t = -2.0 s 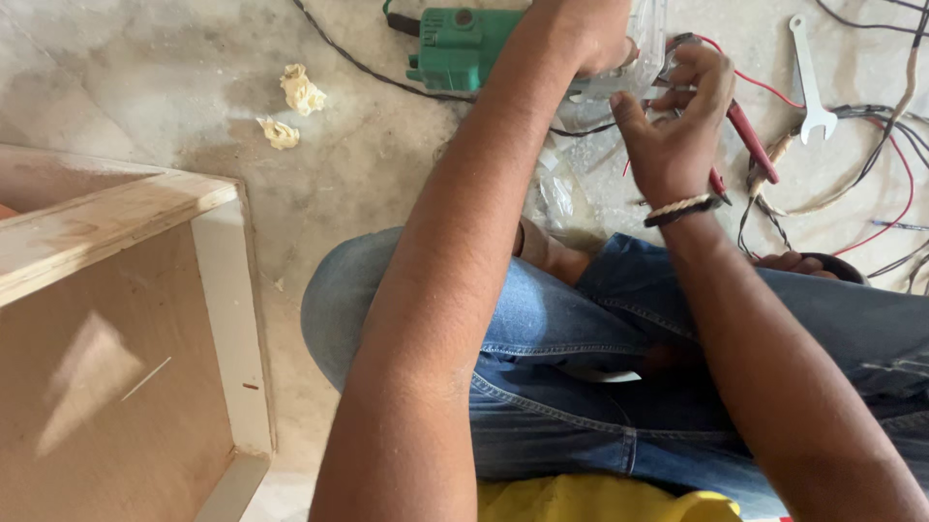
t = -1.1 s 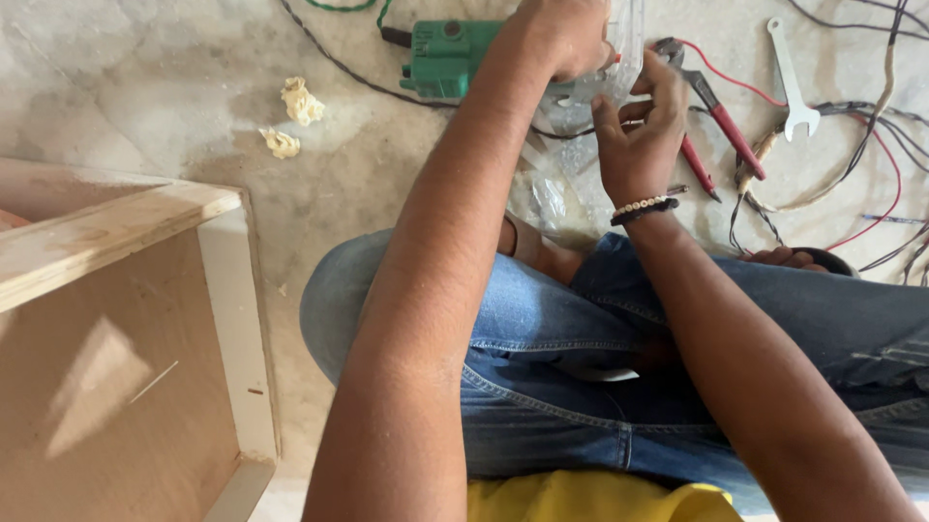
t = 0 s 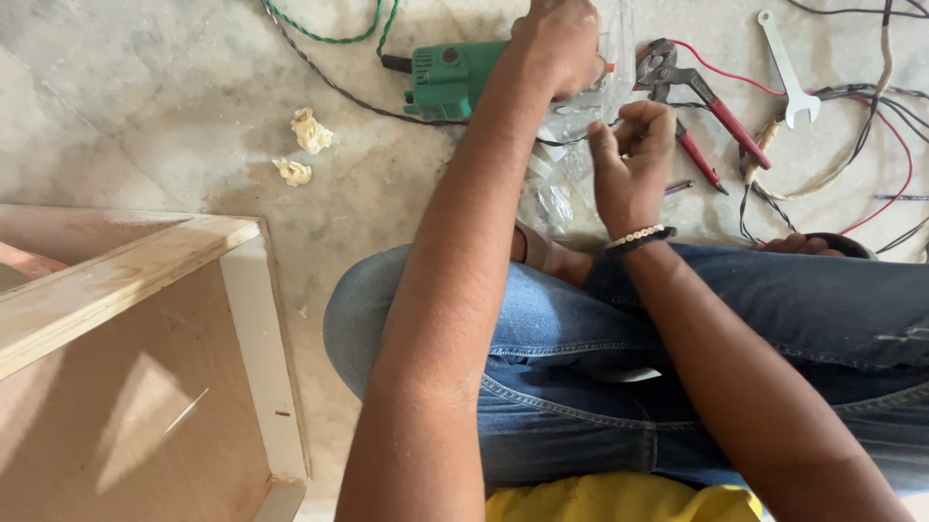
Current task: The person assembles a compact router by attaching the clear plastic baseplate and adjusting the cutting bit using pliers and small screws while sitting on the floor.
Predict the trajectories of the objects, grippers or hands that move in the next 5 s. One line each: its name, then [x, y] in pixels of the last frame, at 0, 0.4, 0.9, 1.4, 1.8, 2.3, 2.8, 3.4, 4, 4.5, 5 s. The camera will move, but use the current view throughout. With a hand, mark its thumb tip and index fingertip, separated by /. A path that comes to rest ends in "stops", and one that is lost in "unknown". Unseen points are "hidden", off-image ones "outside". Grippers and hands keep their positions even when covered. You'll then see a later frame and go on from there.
left hand: [597, 69]/[582, 49] [581, 64]/[580, 46] [579, 56]/[580, 47] [579, 77]/[579, 50] [580, 76]/[579, 49] [569, 51]/[578, 44] [586, 43]/[594, 38] [582, 59]/[585, 50] [595, 46]/[585, 33] stops
right hand: [596, 119]/[628, 108] [597, 99]/[628, 54] [589, 87]/[612, 74] [585, 91]/[596, 70] [588, 91]/[596, 69] [588, 91]/[601, 75] [593, 86]/[626, 55] [592, 91]/[624, 58] [594, 81]/[622, 50] stops

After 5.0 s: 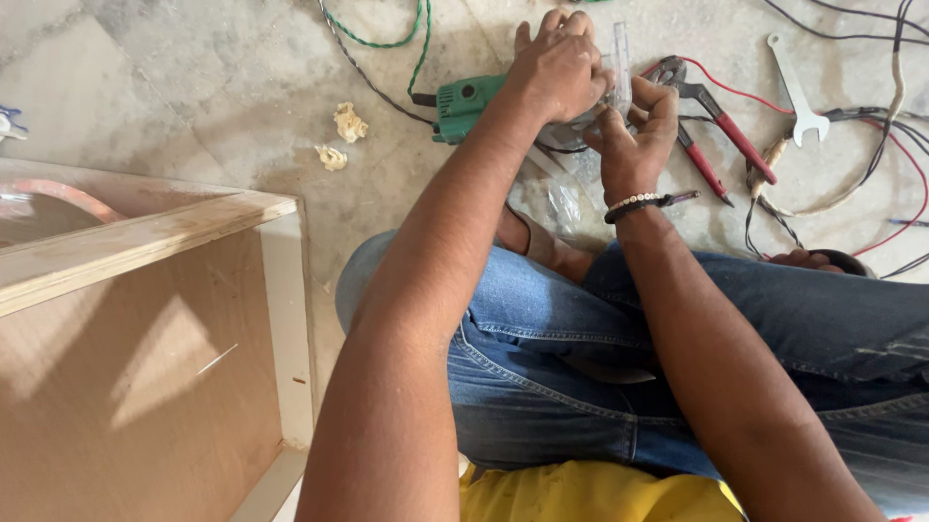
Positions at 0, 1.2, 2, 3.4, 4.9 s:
green compact router with clear baseplate: [493, 99] [492, 105] [604, 46] [589, 323] [592, 317]
left hand: [606, 84]/[596, 69] [606, 105]/[593, 87] [622, 44]/[602, 23] [587, 278]/[583, 263] [599, 281]/[590, 245]
right hand: [601, 108]/[630, 88] [600, 118]/[629, 93] [628, 69]/[652, 28] [616, 268]/[632, 221] [612, 300]/[605, 256]

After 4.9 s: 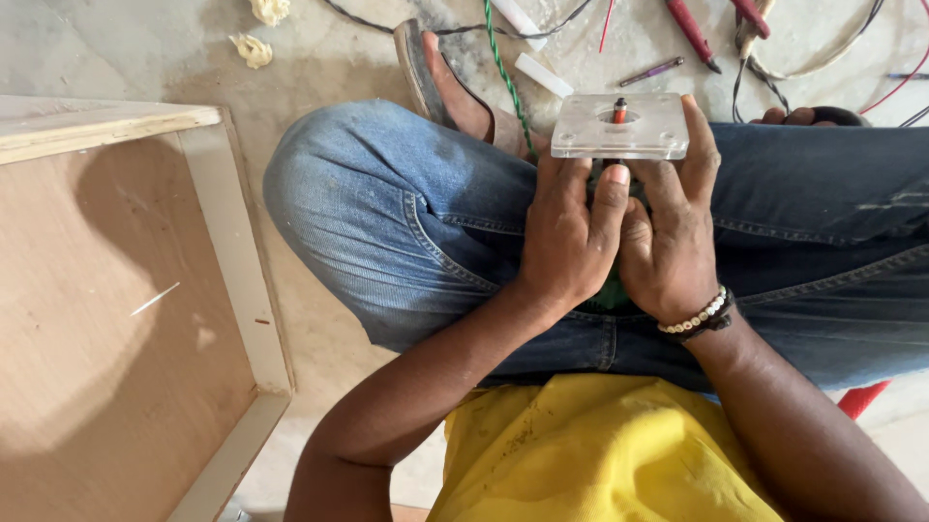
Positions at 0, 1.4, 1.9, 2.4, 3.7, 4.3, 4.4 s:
green compact router with clear baseplate: [613, 218] [608, 179] [608, 162] [622, 148] [630, 126] stops
left hand: [620, 171]/[607, 132] [676, 145]/[672, 97] [619, 125]/[620, 78] [628, 124]/[634, 72] [612, 130]/[623, 69] [606, 117]/[623, 57] [606, 117]/[623, 57]
right hand: [634, 197]/[625, 148] [615, 228]/[626, 166] [623, 227]/[638, 158] [636, 202]/[652, 142] [651, 203]/[672, 130] [648, 200]/[680, 123] [645, 204]/[671, 129]

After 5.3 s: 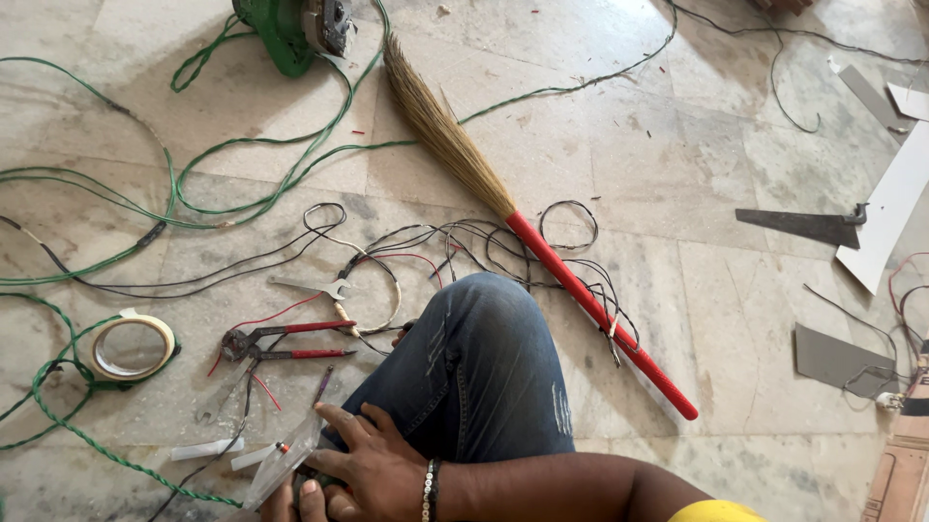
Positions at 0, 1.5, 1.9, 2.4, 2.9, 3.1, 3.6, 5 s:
green compact router with clear baseplate: [302, 476] [295, 482] [294, 474] [294, 479] [297, 483] [295, 482] [297, 484] outside
left hand: [300, 479]/[279, 445] [303, 488]/[283, 452] [302, 486]/[279, 453] [300, 484]/[282, 456] [304, 484]/[287, 452] [300, 489]/[279, 455] [300, 489]/[282, 458] [307, 516]/[281, 494]
right hand: [338, 505]/[305, 462] [331, 499]/[302, 455] [324, 501]/[293, 474] [327, 499]/[302, 477] [336, 499]/[303, 463] [327, 504]/[293, 478] [331, 502]/[294, 470] [336, 503]/[308, 483]

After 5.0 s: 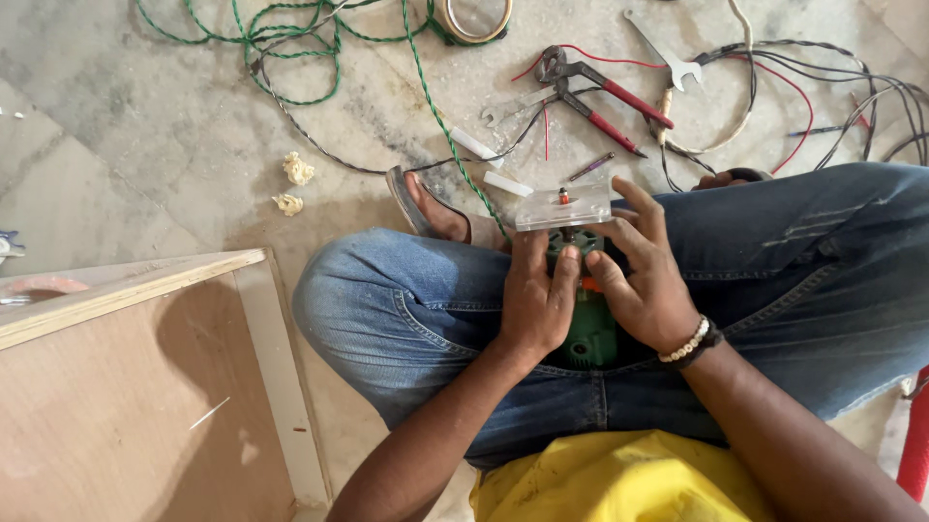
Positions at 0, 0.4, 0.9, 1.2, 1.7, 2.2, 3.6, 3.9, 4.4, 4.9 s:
green compact router with clear baseplate: [584, 276] [583, 277] [590, 275] [592, 276] [596, 286] [595, 292] [590, 287] [588, 289] [581, 286] [577, 287]
left hand: [573, 251]/[555, 207] [576, 255]/[559, 209] [597, 273]/[567, 215] [607, 287]/[578, 227] [616, 213]/[614, 207] [615, 223]/[603, 215] [623, 217]/[605, 216] [639, 208]/[626, 206] [641, 201]/[631, 198] [627, 209]/[614, 212]
right hand: [593, 259]/[582, 219] [586, 267]/[576, 232] [600, 246]/[589, 248] [611, 244]/[601, 229] [624, 251]/[616, 232] [626, 282]/[618, 247] [607, 246]/[604, 247] [592, 250]/[597, 241] [586, 266]/[587, 252] [583, 268]/[592, 261]

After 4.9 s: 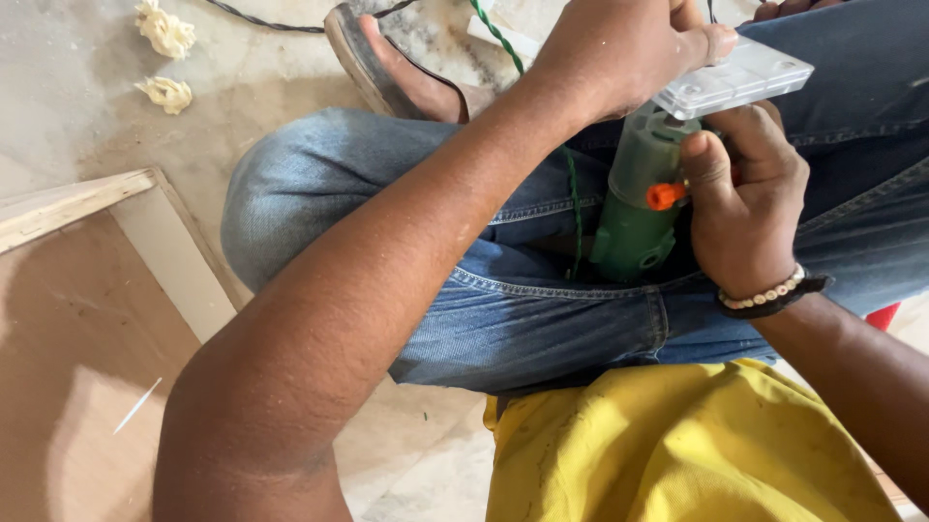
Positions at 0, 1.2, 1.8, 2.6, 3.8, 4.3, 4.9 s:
green compact router with clear baseplate: [653, 168] [667, 164] [667, 163] [663, 159] [664, 160] [663, 158] [671, 156]
left hand: [729, 40]/[699, 52] [743, 42]/[696, 53] [740, 44]/[689, 52] [750, 24]/[712, 45] [742, 38]/[708, 42] [750, 37]/[700, 54] [741, 40]/[691, 60]
right hand: [690, 130]/[685, 124] [682, 151]/[719, 109] [679, 151]/[709, 120] [713, 79]/[696, 98] [705, 98]/[692, 97] [710, 103]/[705, 101] [708, 105]/[698, 107]

